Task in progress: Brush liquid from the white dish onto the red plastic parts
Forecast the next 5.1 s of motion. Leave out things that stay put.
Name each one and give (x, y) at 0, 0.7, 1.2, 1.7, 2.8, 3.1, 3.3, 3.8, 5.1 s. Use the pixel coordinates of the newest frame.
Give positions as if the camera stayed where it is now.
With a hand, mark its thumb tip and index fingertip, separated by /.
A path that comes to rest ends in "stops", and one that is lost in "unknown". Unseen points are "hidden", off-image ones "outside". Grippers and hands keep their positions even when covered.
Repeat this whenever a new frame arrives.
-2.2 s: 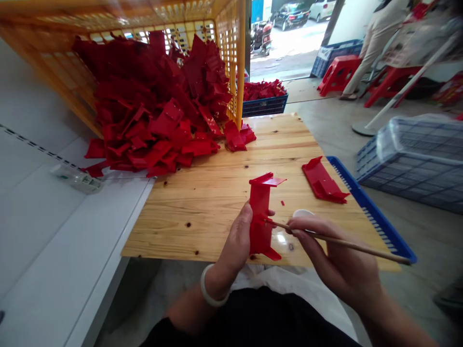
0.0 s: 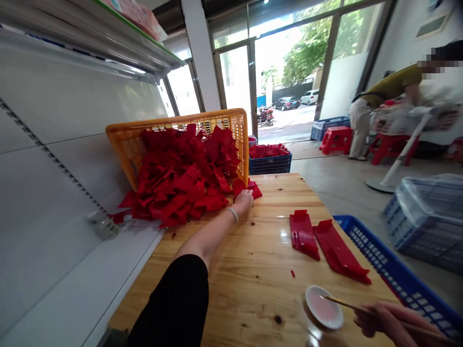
thin wooden brush: hidden hidden (375, 312) (373, 315) (358, 276) (338, 271) (334, 270) (333, 275) (364, 297)
red plastic part: (253, 190) (247, 209) (237, 261) hidden hidden (271, 270) (272, 270) (273, 272) hidden
red plastic part: (239, 188) (229, 208) (207, 251) stops
left hand: (263, 195)/(260, 191) (250, 224)/(248, 219) (229, 265)/(230, 271) unknown

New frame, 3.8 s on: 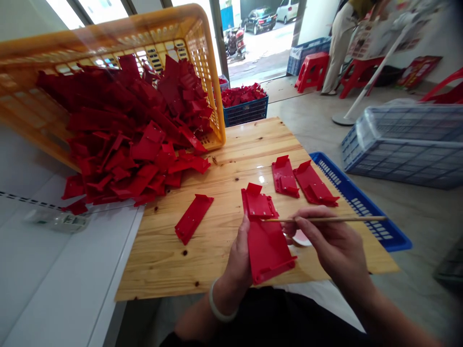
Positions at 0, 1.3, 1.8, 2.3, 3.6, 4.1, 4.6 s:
thin wooden brush: (323, 220) (349, 230) (353, 231) (357, 232) (339, 228) (317, 219) (349, 225)
red plastic part: (266, 234) hidden (289, 168) stops
red plastic part: (194, 219) (194, 219) (194, 219) (199, 222) (253, 220) stops
right hand: (297, 217)/(296, 215) (311, 224)/(308, 219) unknown

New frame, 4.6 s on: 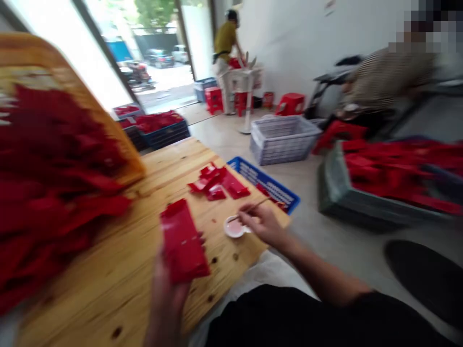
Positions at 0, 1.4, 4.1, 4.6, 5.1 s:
red plastic part: (184, 241) (188, 247) (223, 198) stops
red plastic part: hidden hidden (91, 243) (122, 258) (131, 271)
left hand: (168, 243)/(189, 232) (174, 243)/(201, 232) (84, 279)/(103, 245) (135, 285)/(132, 271) (141, 266)/(137, 257)
right hand: (237, 214)/(236, 216) (225, 224)/(221, 226) unknown

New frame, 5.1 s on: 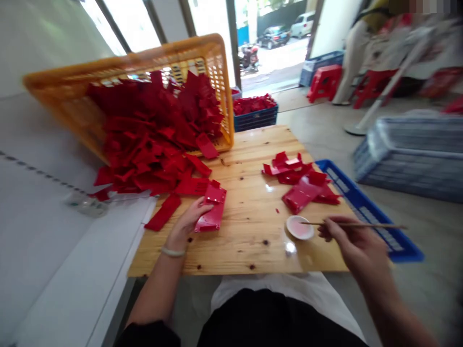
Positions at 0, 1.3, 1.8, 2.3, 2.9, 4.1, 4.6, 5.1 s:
thin wooden brush: (352, 225) (343, 224) (324, 222) (318, 221) (324, 225) (313, 236) (386, 237) (423, 250)
red plastic part: (211, 207) (248, 216) (254, 223) (261, 231) (262, 231) (263, 230) (254, 189) hidden
left hand: (218, 207)/(216, 201) (235, 200)/(254, 201) unknown
right hand: (325, 222)/(324, 222) (320, 222)/(323, 226) (294, 218)/(291, 215) (290, 216)/(288, 215) (293, 220)/(289, 216) (281, 228)/(275, 223) (345, 228)/(340, 223) (376, 232)/(368, 229)

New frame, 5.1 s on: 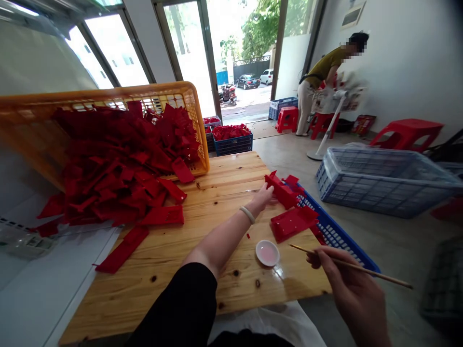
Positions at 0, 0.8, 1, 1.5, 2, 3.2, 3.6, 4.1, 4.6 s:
thin wooden brush: (351, 266) (285, 230) (304, 218) (300, 246) (290, 248) (292, 247) (286, 248) (264, 245) (265, 245)
red plastic part: (294, 223) (298, 220) (314, 214) hidden hidden hidden hidden hidden hidden
red plastic part: (163, 216) (160, 219) (170, 222) (199, 254) (201, 241) (205, 245) (212, 259) stops
right hand: (318, 253)/(315, 250) (280, 223)/(279, 228) (293, 208)/(289, 213) (280, 247)/(284, 244) (277, 249)/(279, 250) (280, 248)/(283, 251) (266, 248)/(263, 244) (247, 247)/(244, 245) (248, 247)/(246, 246)

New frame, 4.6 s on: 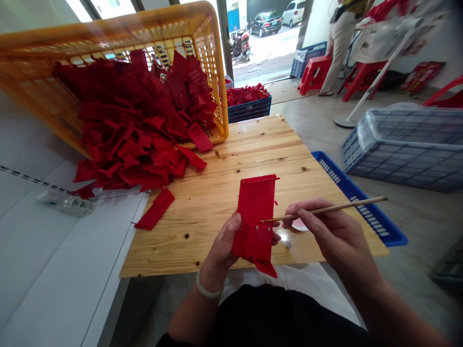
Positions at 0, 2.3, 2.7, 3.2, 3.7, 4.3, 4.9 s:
thin wooden brush: (323, 210) (332, 210) (328, 214) (331, 212) (349, 210) (322, 214) (325, 215)
red plastic part: (256, 224) (284, 161) stops
red plastic part: (154, 209) (163, 209) (214, 206) (240, 216) (257, 228) (262, 234) (265, 232)
left hand: (240, 212)/(265, 214) (180, 204)/(176, 198) (209, 193)/(223, 196) (225, 195)/(252, 204) (239, 201)/(273, 216) (242, 202)/(280, 220) (242, 201)/(278, 217)
right hand: (300, 211)/(294, 211) (316, 210)/(316, 210) (313, 214)/(313, 216) (314, 211)/(318, 217) (325, 206)/(320, 205) (297, 211)/(293, 211) (298, 213)/(294, 214)

